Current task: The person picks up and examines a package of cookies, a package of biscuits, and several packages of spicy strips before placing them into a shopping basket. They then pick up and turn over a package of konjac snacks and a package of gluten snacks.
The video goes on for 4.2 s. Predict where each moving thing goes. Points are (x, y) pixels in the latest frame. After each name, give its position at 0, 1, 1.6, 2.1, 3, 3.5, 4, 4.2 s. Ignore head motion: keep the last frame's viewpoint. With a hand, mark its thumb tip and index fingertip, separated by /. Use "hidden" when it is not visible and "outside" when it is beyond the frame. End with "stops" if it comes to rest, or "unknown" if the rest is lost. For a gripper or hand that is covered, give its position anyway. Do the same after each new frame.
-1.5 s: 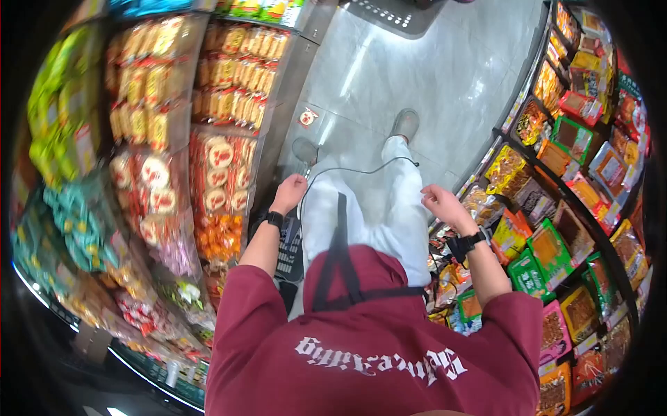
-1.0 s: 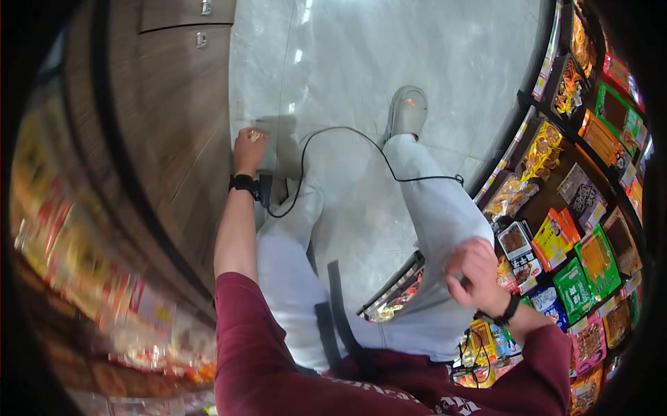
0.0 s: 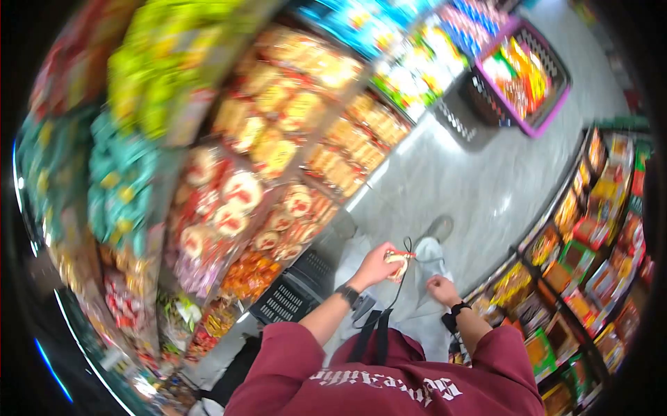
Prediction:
round rice cracker pack, red and white: (397, 263) (245, 311) (206, 243) (227, 215) stops
left hand: (401, 261)/(394, 255) (235, 323)/(238, 312) (204, 260)/(212, 251) (209, 220)/(225, 220) (267, 243)/(280, 256) (405, 228)/(414, 243) (396, 61)/(405, 71) (358, 28)/(387, 44)
right hand: (430, 281)/(430, 283) (260, 312)/(263, 305) (264, 263)/(265, 252) (316, 284)/(322, 274) (419, 276)/(414, 264) (484, 292)/(480, 289) (556, 203)/(551, 204) (555, 142)/(550, 145)

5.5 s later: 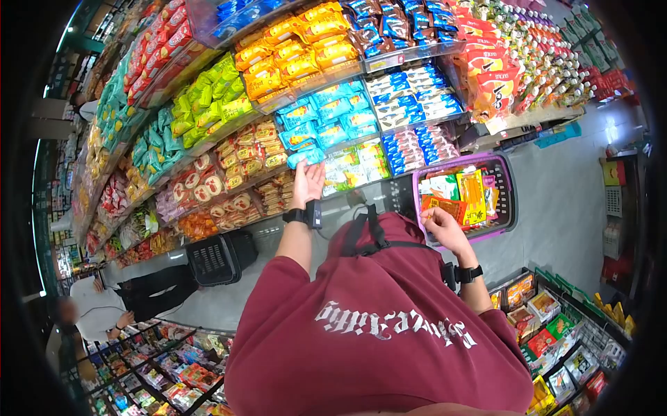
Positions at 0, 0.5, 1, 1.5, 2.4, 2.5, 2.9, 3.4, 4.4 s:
light blue snack pack: (306, 158) (329, 172) (297, 177) (293, 166) (302, 148) stops
left hand: (304, 159)/(311, 162) (328, 176)/(319, 162) (288, 178)/(290, 159) (283, 165)/(285, 158) (297, 150)/(292, 147) (301, 150)/(294, 149) (306, 153)/(296, 145) (300, 158)/(285, 150) (259, 235)/(256, 232)
right hand: (423, 221)/(422, 217) (387, 214)/(388, 203) (308, 180)/(312, 170) (303, 165)/(311, 165) (405, 145)/(402, 143) (406, 144)/(404, 143) (384, 136)/(380, 133) (358, 168)/(358, 163) (268, 177)/(272, 160)

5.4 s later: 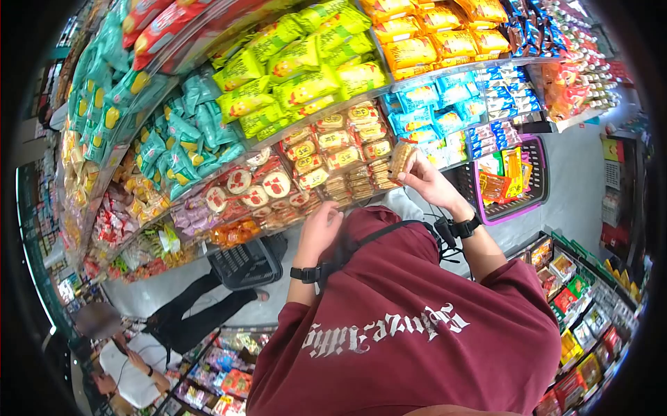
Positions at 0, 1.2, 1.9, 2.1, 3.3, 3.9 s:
small yellow and red cracker pack: (401, 159) (311, 241) (411, 169) (380, 153) (309, 168) (375, 254)
left hand: (341, 216)/(336, 206) (312, 224)/(319, 202) (406, 180)/(400, 163) (371, 161)/(366, 153) (331, 175)/(326, 158) (363, 249)/(365, 244)
right hand: (401, 176)/(406, 173) (317, 258)/(307, 217) (423, 190)/(423, 155) (442, 183)/(438, 164) (419, 235)/(423, 228) (417, 286)/(422, 273)

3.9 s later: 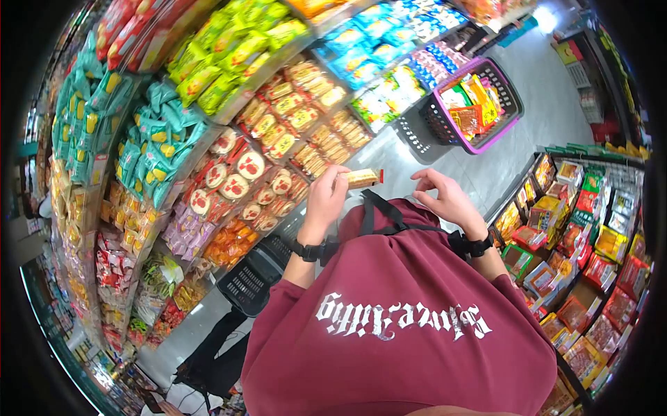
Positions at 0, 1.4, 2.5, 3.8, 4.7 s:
small yellow and red cracker pack: (360, 178) (469, 240) (328, 161) (299, 112) (281, 147)
left hand: (344, 176)/(346, 174) (475, 249)/(470, 227) (324, 169)/(321, 159) (299, 120)/(294, 114) (284, 156)/(274, 141)
right hand: (418, 195)/(417, 180) (479, 249)/(476, 235) (349, 170)/(346, 158) (358, 72)/(353, 70) (381, 181)/(381, 177)

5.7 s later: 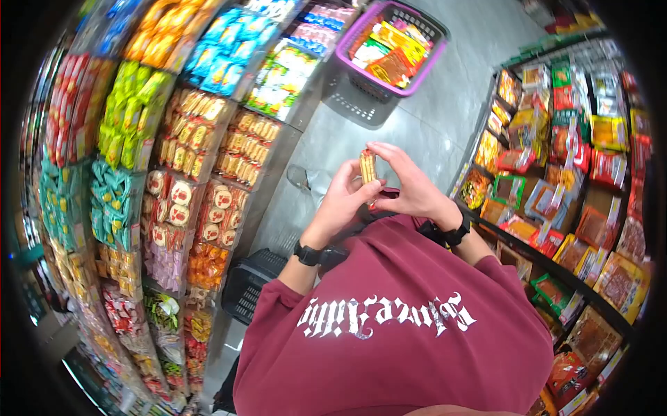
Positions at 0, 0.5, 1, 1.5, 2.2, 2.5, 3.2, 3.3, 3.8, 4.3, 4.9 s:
small yellow and red cracker pack: (368, 170) (463, 201) (440, 209) (375, 211) (254, 210) (225, 174) (194, 165) stops
left hand: (376, 181)/(373, 161) (475, 207)/(470, 195) (452, 215)/(444, 204) (381, 221)/(380, 205) (249, 228)/(258, 217) (226, 184)/(225, 180) (193, 174)/(184, 166) (192, 173)/(180, 166) (195, 179)/(186, 179) (225, 202)/(222, 201) (309, 193)/(304, 189)
right hand: (377, 202)/(373, 146) (467, 222)/(476, 183) (446, 230)/(446, 190) (378, 236)/(370, 196) (251, 231)/(227, 199) (216, 171)/(198, 156) (210, 83)/(205, 81) (207, 85)/(202, 83) (242, 155)/(241, 149) (280, 191)/(276, 182) (429, 181)/(425, 173)

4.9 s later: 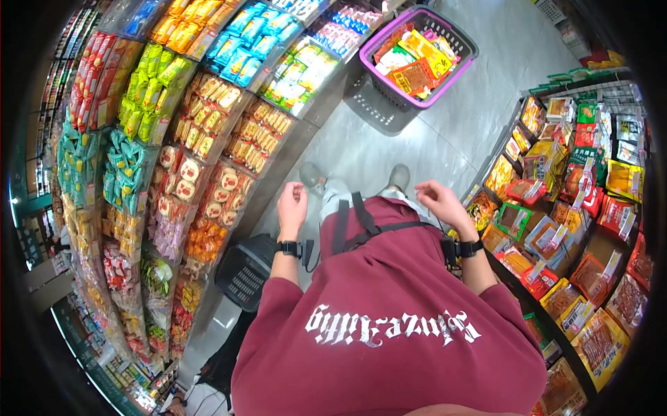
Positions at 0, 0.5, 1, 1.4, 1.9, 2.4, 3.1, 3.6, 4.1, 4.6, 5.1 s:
small yellow and red cracker pack: hidden hidden hidden (259, 165) (256, 170) (253, 174) hidden hidden (254, 254) (234, 217) (214, 147)
left hand: (304, 190)/(300, 186) (317, 248)/(320, 248) (315, 230)/(318, 231) (261, 171)/(257, 167) (257, 154)/(258, 157) (246, 171)/(245, 174) (329, 238)/(334, 237) (316, 233)/(311, 230) (260, 258)/(250, 255) (246, 222)/(233, 220) (217, 152)/(207, 151)
right hand: (420, 198)/(418, 189) (466, 219)/(463, 222) (432, 172)/(431, 171) (423, 194)/(423, 195) (396, 184)/(398, 186) (361, 111)/(363, 114) (340, 118)/(339, 119) (341, 123)/(339, 123) (258, 257)/(249, 246) (236, 219)/(223, 214) (220, 145)/(212, 139)

